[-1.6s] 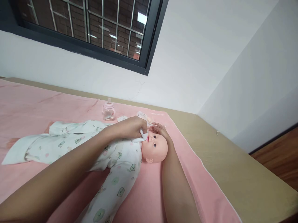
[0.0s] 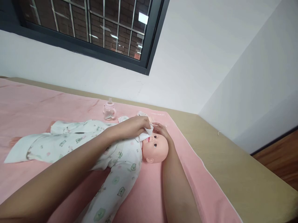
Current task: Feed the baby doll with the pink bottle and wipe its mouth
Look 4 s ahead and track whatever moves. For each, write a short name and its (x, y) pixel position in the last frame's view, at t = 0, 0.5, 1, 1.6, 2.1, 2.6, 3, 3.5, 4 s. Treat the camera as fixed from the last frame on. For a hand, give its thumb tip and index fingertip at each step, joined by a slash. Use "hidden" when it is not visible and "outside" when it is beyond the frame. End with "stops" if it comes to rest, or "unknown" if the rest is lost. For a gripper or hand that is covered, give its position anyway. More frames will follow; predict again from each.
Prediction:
white tissue wipe: (146, 134) (146, 135) (145, 138) (145, 130) (145, 121) (143, 116) (159, 123) (158, 123) (148, 113)
left hand: (141, 129)/(141, 132) (143, 129)/(146, 136) (139, 131)/(145, 138) (140, 126)/(145, 131) (136, 115)/(141, 118) (133, 109)/(136, 108) (125, 105)/(126, 105) (96, 88)/(99, 91) (95, 88)/(98, 91)
right hand: (153, 126)/(153, 123) (153, 126)/(153, 123) (153, 126)/(153, 123) (154, 126)/(154, 123) (161, 109)/(155, 107) (155, 111)/(157, 113) (162, 115)/(165, 111) (159, 115)/(157, 114) (150, 114)/(150, 109)

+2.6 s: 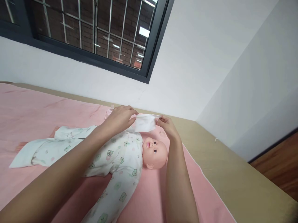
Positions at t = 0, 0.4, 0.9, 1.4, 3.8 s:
white tissue wipe: (143, 123) (158, 130) (157, 129) (147, 119) (147, 124)
left hand: (135, 117)/(137, 116) (128, 113)/(128, 112) (103, 97)/(104, 100) (102, 97)/(104, 99) unknown
right hand: (155, 119)/(157, 120) (161, 122)/(164, 118) (158, 122)/(157, 121) (150, 120)/(150, 115) (163, 135)/(167, 129)

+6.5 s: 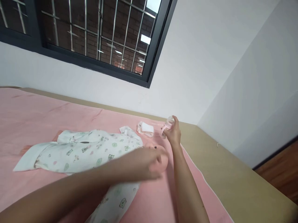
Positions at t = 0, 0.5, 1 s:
pink baby bottle with handles: (167, 127) (167, 136) (167, 135)
clear bottle cap: (171, 121) (171, 129) (172, 130)
right hand: (165, 129)/(173, 116) (168, 136)/(172, 125) (168, 136)/(174, 126)

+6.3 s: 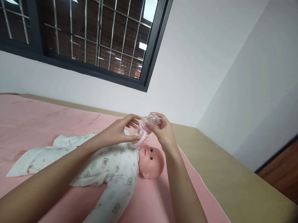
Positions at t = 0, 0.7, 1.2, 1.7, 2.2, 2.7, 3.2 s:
pink baby bottle with handles: (143, 129) (134, 132) (135, 130) (117, 116) (116, 120) (111, 126) (109, 126)
clear bottle cap: (153, 120) (145, 124) (155, 118) (159, 135) (161, 143) stops
left hand: (140, 137)/(142, 121) (139, 141)/(139, 135) (139, 138)/(138, 130) (126, 122)/(120, 115) (121, 125)/(116, 115) (110, 130)/(110, 121) (108, 129)/(108, 119)
right hand: (146, 122)/(151, 114) (139, 124)/(142, 117) (150, 119)/(154, 109) unknown

